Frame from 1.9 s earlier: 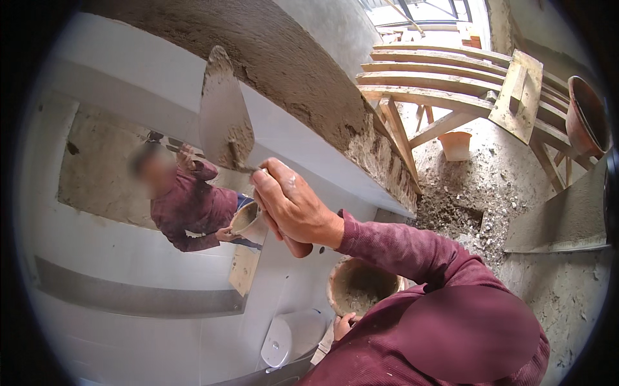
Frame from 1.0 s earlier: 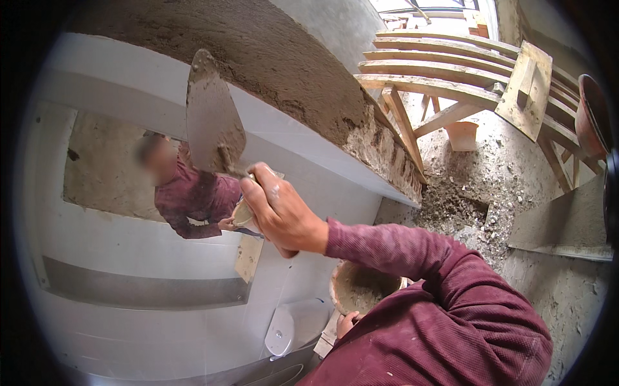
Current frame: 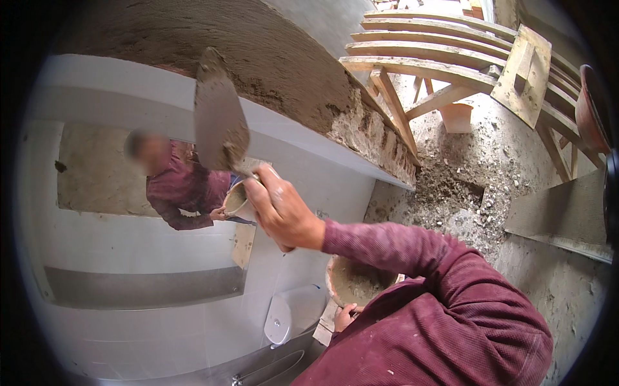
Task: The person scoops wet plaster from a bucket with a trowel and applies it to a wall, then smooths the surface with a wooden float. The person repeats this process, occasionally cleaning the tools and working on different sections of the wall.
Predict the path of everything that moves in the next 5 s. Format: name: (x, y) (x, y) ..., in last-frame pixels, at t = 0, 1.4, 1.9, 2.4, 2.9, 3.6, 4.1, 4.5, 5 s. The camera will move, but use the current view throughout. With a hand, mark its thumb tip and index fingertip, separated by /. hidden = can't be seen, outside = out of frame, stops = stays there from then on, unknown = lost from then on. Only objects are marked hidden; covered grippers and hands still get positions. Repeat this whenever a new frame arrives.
pointed metal trowel: (228, 150) (298, 181) (66, 111) hidden (87, 84) (161, 85) (175, 83) (191, 92) (214, 92)
right hand: (252, 181)/(250, 184) (319, 213)/(314, 217) (81, 144)/(95, 149) (39, 125)/(50, 134) (89, 113)/(98, 132) (169, 117)/(175, 139) (188, 116)/(195, 132) (206, 122)/(212, 140) (229, 125)/(232, 142)

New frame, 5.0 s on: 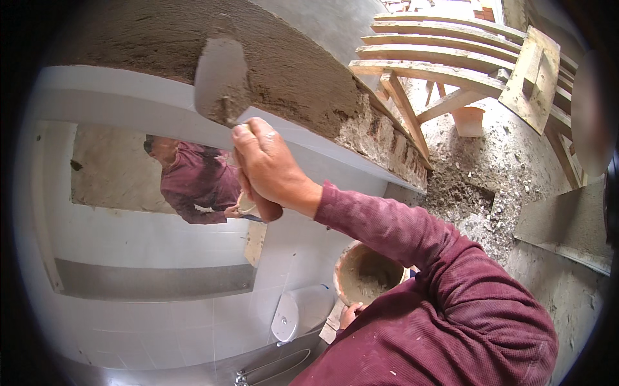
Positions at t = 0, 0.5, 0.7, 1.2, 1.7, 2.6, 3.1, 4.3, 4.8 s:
pointed metal trowel: (224, 100) (253, 110) (255, 112) (270, 119) (288, 133) (287, 106) (308, 155) (572, 186) (567, 83)
plaster-stained orange bucket: (370, 275) (369, 277) (368, 278) (367, 276) (368, 276) (381, 242) (379, 241) (458, 85) (411, 24)
left hand: (359, 304)/(362, 306) (360, 305)/(363, 307) (360, 305)/(362, 307) (360, 301)/(362, 302) (358, 302)/(360, 302) (361, 267)/(357, 266) (357, 260)/(356, 260) (418, 115)/(421, 111) (404, 26)/(406, 27)
right hand: (239, 131)/(243, 147) (264, 138)/(265, 152) (271, 141)/(270, 156) (285, 151)/(286, 164) (302, 159)/(296, 169) (314, 146)/(321, 156) (328, 185)/(314, 201) (550, 241)/(565, 224) (569, 130)/(574, 108)

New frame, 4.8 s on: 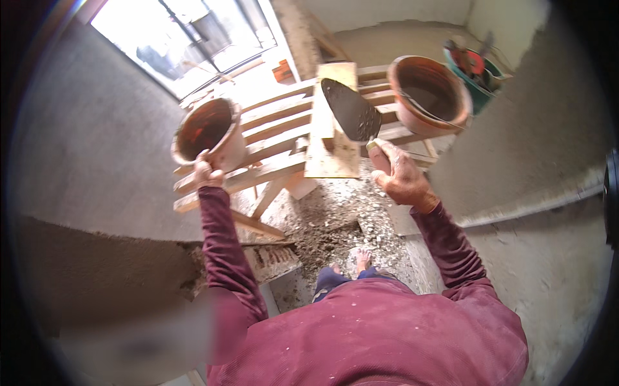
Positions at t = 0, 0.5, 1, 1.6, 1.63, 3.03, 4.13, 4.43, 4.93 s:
pointed metal trowel: (360, 122) (210, 135) (221, 135) stops
wooden float: (333, 125) (333, 125) (329, 111) (372, 39) (376, 39) (293, 147) (165, 294) (175, 299) (151, 292)
left hand: (201, 152)/(202, 151) (304, 159)/(301, 152) (318, 102)/(315, 93) (396, 45)/(400, 42) (402, 47)/(404, 45) (334, 168)/(304, 159) unknown
right hand: (375, 171)/(374, 142) (211, 133)/(215, 123) (412, 249)/(412, 247) (398, 281)/(397, 282) (399, 281)/(398, 282) (376, 185)/(363, 174) (197, 303)/(199, 287) (205, 308)/(204, 291) (188, 301)/(186, 283)

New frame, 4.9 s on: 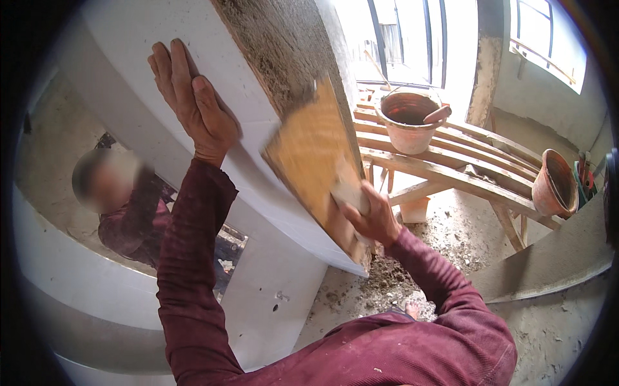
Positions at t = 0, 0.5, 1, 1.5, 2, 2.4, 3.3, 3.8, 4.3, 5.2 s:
wooden float: (319, 169) (311, 147) (329, 157) (338, 176) (303, 157) (330, 192) (318, 142) (293, 120) (320, 141) (280, 41)
left hand: (199, 80)/(180, 41) (199, 80)/(181, 43) (207, 75)/(190, 39) (207, 71)/(190, 37) (195, 83)/(171, 48) (202, 73)/(172, 40) (200, 88)/(158, 53) (199, 81)/(173, 47) unknown
right hand: (343, 208)/(355, 192) (339, 194)/(353, 182) (344, 187)/(355, 172) (348, 204)/(361, 187) (328, 205)/(345, 191) (342, 227)/(356, 218) (337, 186)/(349, 179) (328, 163)/(342, 155) (346, 174)/(353, 164) (325, 61)/(314, 42)

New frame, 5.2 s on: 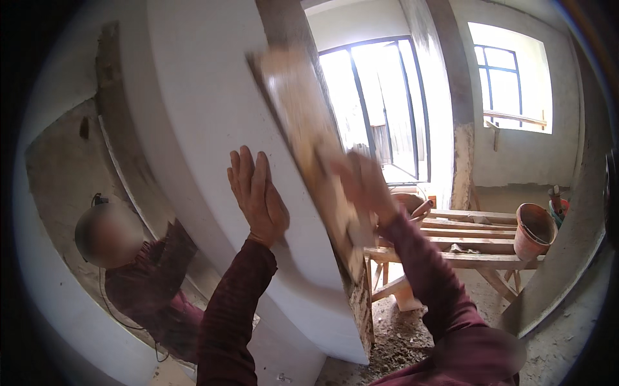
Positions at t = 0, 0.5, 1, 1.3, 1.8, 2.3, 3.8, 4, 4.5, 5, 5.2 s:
wooden float: (314, 159) (336, 221) (318, 79) (358, 247) (309, 218) (300, 267) (378, 292) (347, 289) (332, 262) (373, 300) (332, 244)
left hand: (266, 182)/(259, 150) (264, 178)/(263, 148) (271, 178)/(270, 149) (268, 179)/(265, 151) (262, 181)/(250, 153) (256, 187)/(233, 153) outside outside outside outside outside
right hand: (344, 176)/(339, 163) (346, 229)/(350, 226) (321, 45)/(329, 60) (363, 251)/(362, 252) (340, 256)/(349, 247) (331, 302)/(345, 293) (381, 299)/(382, 295) (376, 310)/(378, 304) (353, 285)/(355, 280) (387, 315)/(386, 314) (361, 274)/(365, 267)

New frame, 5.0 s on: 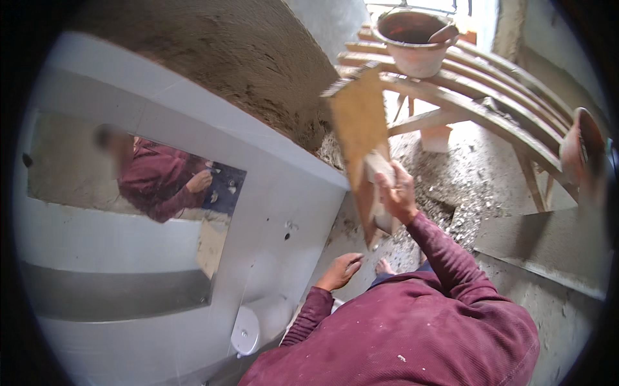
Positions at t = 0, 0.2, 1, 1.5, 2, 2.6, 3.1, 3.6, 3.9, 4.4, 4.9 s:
wooden float: (364, 150) (253, 90) (233, 83) (238, 76) (203, 10) (359, 149) (257, 34) outside hidden (367, 82) outside
left hand: (359, 263)/(361, 256) (351, 263)/(351, 257) (317, 269)/(321, 266) (226, 164)/(222, 148) (192, 87)/(161, 65) unknown
right hand: (377, 174)/(381, 169) (299, 131)/(316, 116) (285, 124)/(293, 99) (272, 107)/(284, 91) outside (372, 131)/(368, 130) (268, 11)/(276, 19) outside unknown

